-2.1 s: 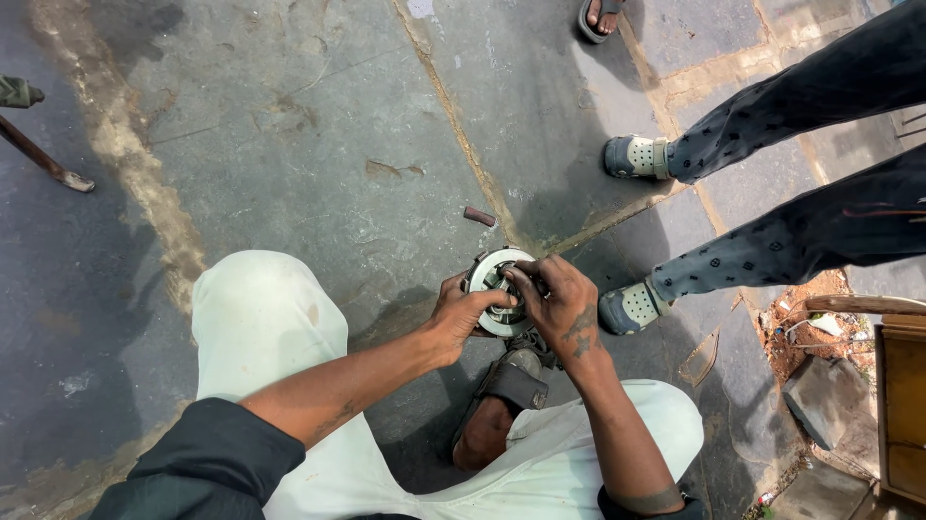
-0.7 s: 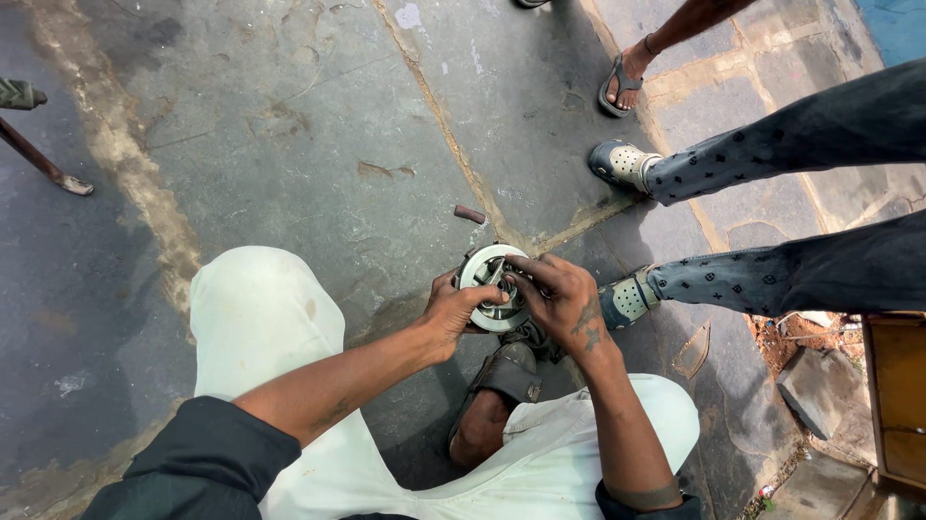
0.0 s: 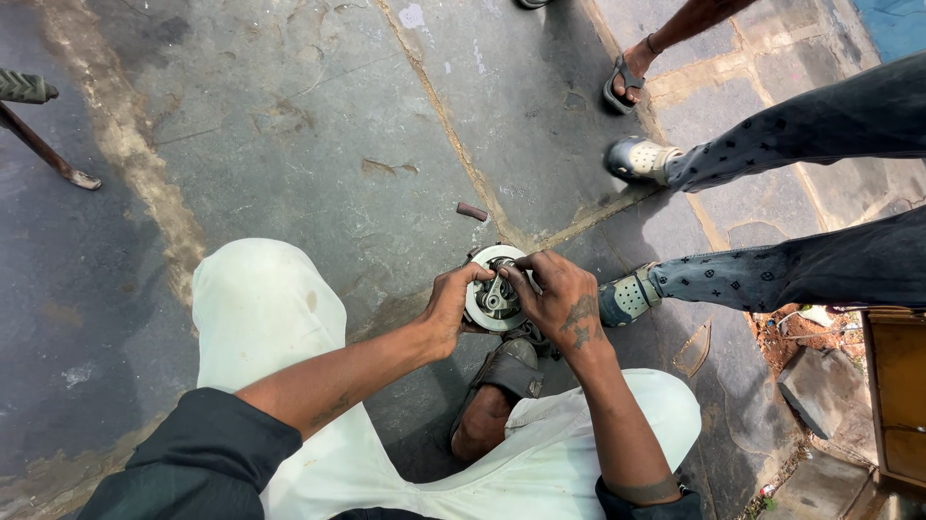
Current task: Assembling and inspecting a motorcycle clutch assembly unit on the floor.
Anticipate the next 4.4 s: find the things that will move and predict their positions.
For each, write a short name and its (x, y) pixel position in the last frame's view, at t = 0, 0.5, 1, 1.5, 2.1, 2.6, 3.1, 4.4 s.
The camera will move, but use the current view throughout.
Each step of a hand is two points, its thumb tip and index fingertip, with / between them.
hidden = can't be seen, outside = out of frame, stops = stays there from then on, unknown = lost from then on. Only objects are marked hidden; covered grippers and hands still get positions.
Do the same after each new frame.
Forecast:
left hand: (487, 272)/(499, 280) (486, 271)/(499, 278) (498, 286)/(503, 286) (501, 288)/(506, 289) (475, 270)/(487, 276) (455, 270)/(487, 281) (460, 273)/(485, 287) (461, 277)/(482, 292)
right hand: (504, 273)/(519, 268) (503, 272)/(522, 262) (507, 276)/(520, 269) (511, 280)/(522, 267) (538, 299)/(525, 276) (500, 313)/(502, 304) (490, 323)/(495, 305) (483, 320)/(478, 302)

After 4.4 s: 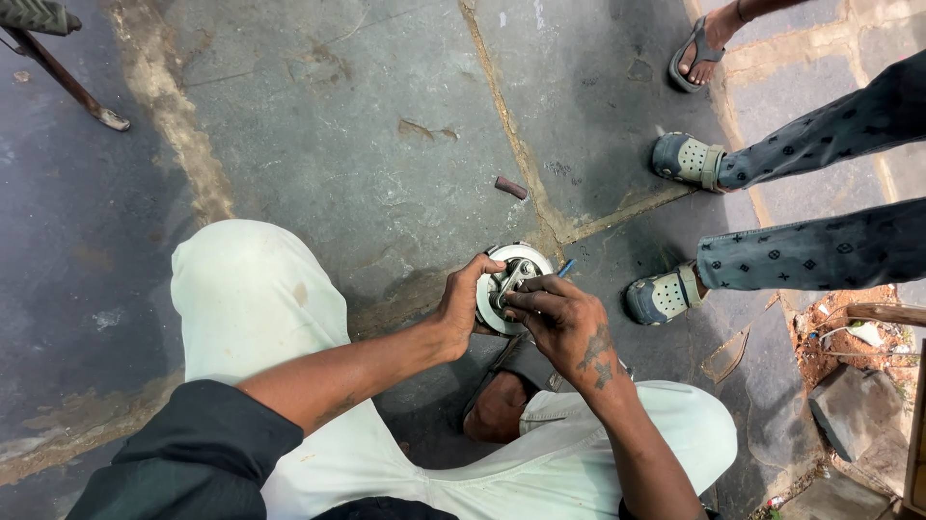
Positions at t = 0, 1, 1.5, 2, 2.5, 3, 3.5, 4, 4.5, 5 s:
left hand: (493, 262)/(514, 278) (498, 262)/(515, 281) (496, 259)/(512, 275) (497, 254)/(517, 266) (497, 253)/(523, 267) (496, 254)/(519, 266) (493, 251)/(520, 262) stops
right hand: (511, 315)/(508, 294) (503, 314)/(526, 309) (498, 308)/(523, 305) (586, 287)/(591, 275) (562, 282)/(574, 257) (535, 291)/(552, 257) (550, 306)/(545, 279) (545, 301)/(546, 283) (531, 289)/(559, 296) (536, 299)/(548, 283)

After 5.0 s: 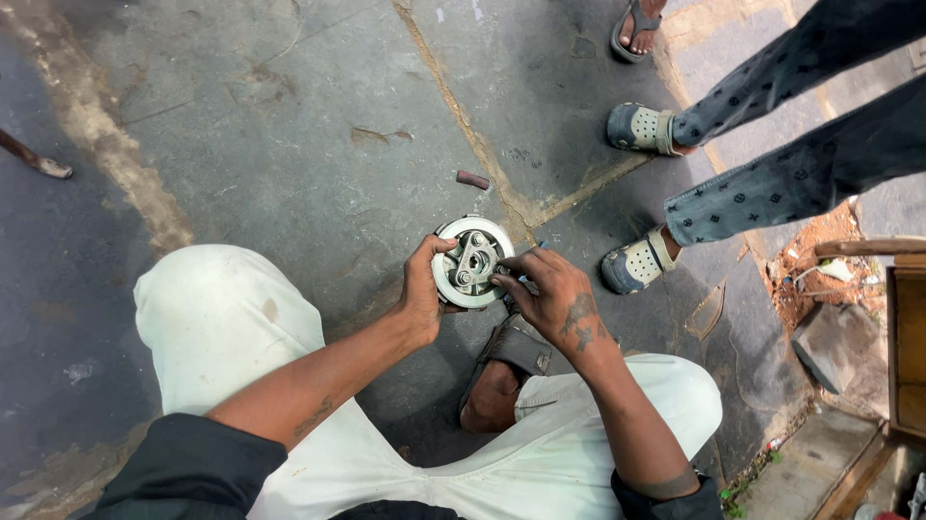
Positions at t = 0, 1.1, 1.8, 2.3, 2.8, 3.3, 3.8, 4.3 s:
round metal clutch assembly: (473, 261) (464, 281) (453, 275) (448, 275) (464, 268) (475, 256) (478, 269) (483, 271)
blue T-handle socket wrench: (538, 266) (538, 266) (524, 279) (524, 291) (589, 179) (647, 311) (711, 265) (668, 237)
left hand: (448, 239)/(475, 246) (439, 256)/(459, 262) (429, 249)/(457, 264) (420, 249)/(449, 262) (442, 243)/(468, 251) (461, 228)/(479, 240) (475, 242)/(484, 255) (488, 266)/(487, 263)
right hand: (496, 284)/(506, 266) (520, 271)/(521, 267) (507, 283)/(508, 272) (510, 288)/(510, 281) (596, 170)/(605, 154) (664, 286)/(680, 247) (737, 277)/(766, 259) (694, 256)/(719, 232)

